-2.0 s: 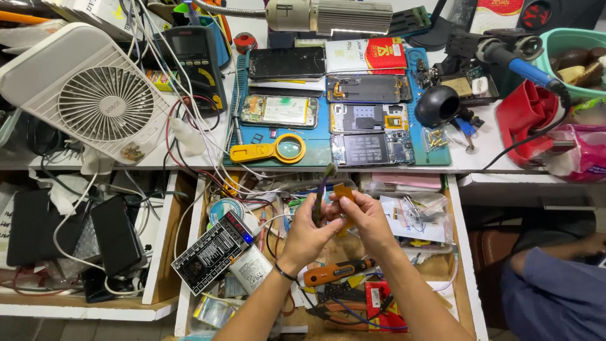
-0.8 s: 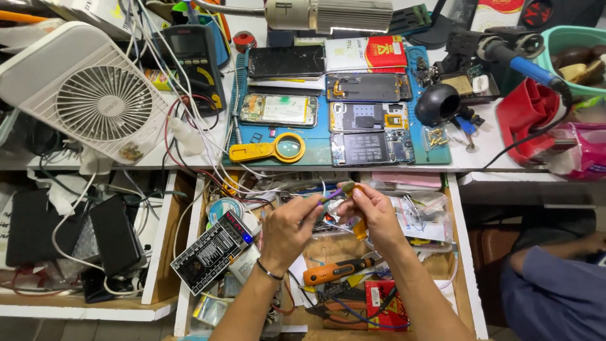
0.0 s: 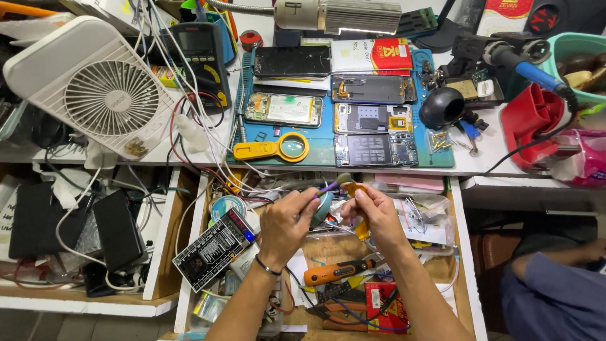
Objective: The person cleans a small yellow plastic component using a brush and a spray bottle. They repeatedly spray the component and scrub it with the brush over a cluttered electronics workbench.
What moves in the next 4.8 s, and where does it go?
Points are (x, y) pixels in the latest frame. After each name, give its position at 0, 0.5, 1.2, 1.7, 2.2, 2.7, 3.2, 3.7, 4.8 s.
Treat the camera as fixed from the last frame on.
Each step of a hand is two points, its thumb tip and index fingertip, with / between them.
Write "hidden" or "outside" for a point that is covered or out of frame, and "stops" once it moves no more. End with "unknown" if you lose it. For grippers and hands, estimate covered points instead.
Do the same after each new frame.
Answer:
purple and green toothbrush: (323, 191) (314, 187) (331, 198) (332, 197) (330, 196) (332, 197) (313, 183) (333, 199) (325, 191)
left hand: (319, 201)/(319, 192) (309, 197)/(313, 188) (325, 206)/(334, 198) (324, 206)/(333, 199) (321, 206)/(331, 198) (322, 207)/(332, 200) (302, 197)/(309, 188) (322, 209)/(333, 202) (314, 201)/(323, 193)

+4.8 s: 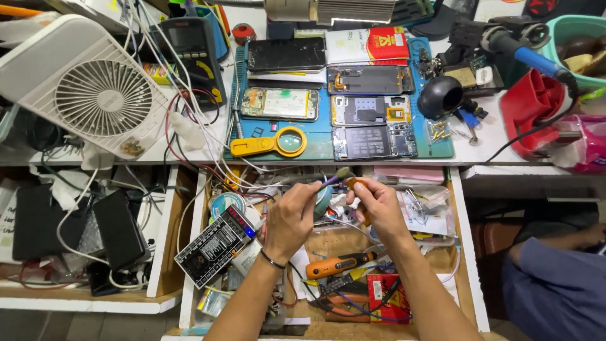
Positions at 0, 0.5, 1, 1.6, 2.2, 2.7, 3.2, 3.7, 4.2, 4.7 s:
left hand: (313, 195)/(322, 187) (321, 202)/(329, 193) (322, 203)/(331, 195) (322, 204)/(331, 195) (311, 193)/(319, 184) (316, 203)/(326, 194) (321, 203)/(330, 195) (310, 195)/(318, 186) (318, 202)/(328, 193) (316, 200)/(326, 191)

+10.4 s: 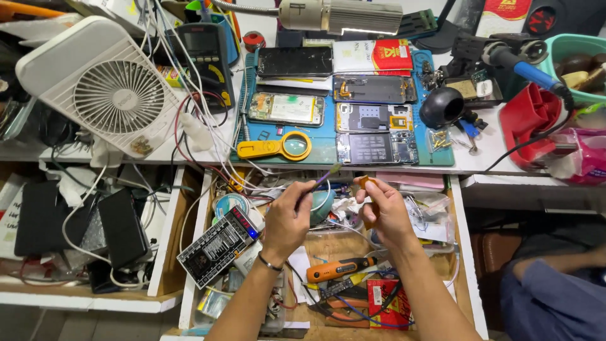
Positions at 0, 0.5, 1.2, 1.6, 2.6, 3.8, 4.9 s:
purple and green toothbrush: (317, 184) (326, 204) (310, 196) (300, 191) hidden (324, 194) (301, 194)
yellow-orange flex cable: (366, 199) (369, 190) (334, 216) (347, 190) (358, 204) (352, 216) (345, 218)
left hand: (308, 196)/(317, 186) (354, 210)/(337, 211) (321, 214)/(312, 213) (324, 202)/(316, 195) (326, 204)/(329, 201) (321, 201)/(323, 196) (299, 186)/(314, 188)
right hand: (369, 183)/(358, 178) (380, 187)/(375, 166) (344, 207)/(343, 180) (338, 199)/(328, 202) (367, 183)/(347, 176) (351, 197)/(335, 203) (347, 202)/(326, 206)

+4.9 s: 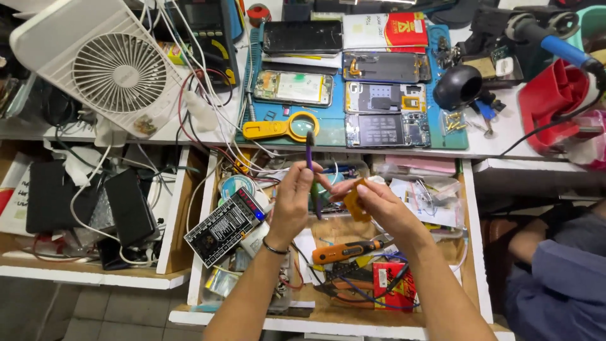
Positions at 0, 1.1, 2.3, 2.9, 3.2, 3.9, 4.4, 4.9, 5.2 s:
purple and green toothbrush: (312, 175) (363, 169) (339, 199) (341, 200) (340, 200) (340, 200) (341, 201) (342, 195) (340, 193)
yellow-orange flex cable: (356, 201) (353, 205) (335, 219) (335, 218) (334, 219) (334, 220) (335, 219) (340, 221) (343, 223)
small translucent squeeze bottle: (200, 113) (200, 113) (295, 222) (300, 217) (299, 216) (301, 219) (301, 218) (249, 181) (185, 113)
left hand: (310, 168)/(325, 169) (201, 134)/(179, 115) (304, 236)/(297, 214) (312, 228)/(300, 215) (310, 227)/(297, 219) (309, 230)/(296, 224) (309, 230)/(297, 221) (259, 184)/(249, 162) (194, 118)/(176, 100)
right hand: (358, 185)/(336, 189) (359, 184)/(338, 191) (338, 217)/(341, 226) (338, 216)/(344, 228) (338, 216)/(342, 227) (339, 216)/(341, 228) (339, 216)/(342, 228) (340, 211)/(339, 222) (338, 210)/(341, 223)

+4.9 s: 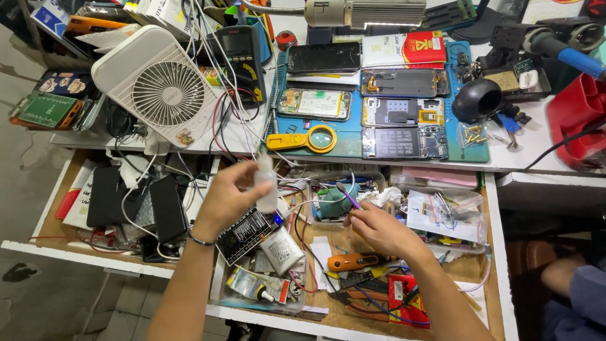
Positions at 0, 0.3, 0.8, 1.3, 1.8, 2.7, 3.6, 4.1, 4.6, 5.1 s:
purple and green toothbrush: (355, 203) (354, 201) (352, 195) (346, 193) (325, 186) (342, 198) (337, 188) (341, 198) stops
yellow-orange flex cable: (352, 228) (354, 229) (359, 230) (350, 227) (367, 208) (365, 218) (365, 216) stops
small translucent squeeze bottle: (266, 185) (218, 126) (226, 123) stops
left hand: (275, 188)/(268, 169) (225, 130)/(211, 115) (289, 185)/(295, 180) (356, 212)/(360, 207) (328, 204)/(334, 189) (337, 204)/(345, 196) (334, 199)/(338, 193) (336, 203)/(342, 198) stops
right hand: (352, 218)/(352, 229) (351, 217)/(354, 230) (351, 207)/(341, 220) (352, 211)/(336, 216) (374, 188)/(354, 195) (369, 202)/(352, 207) stops

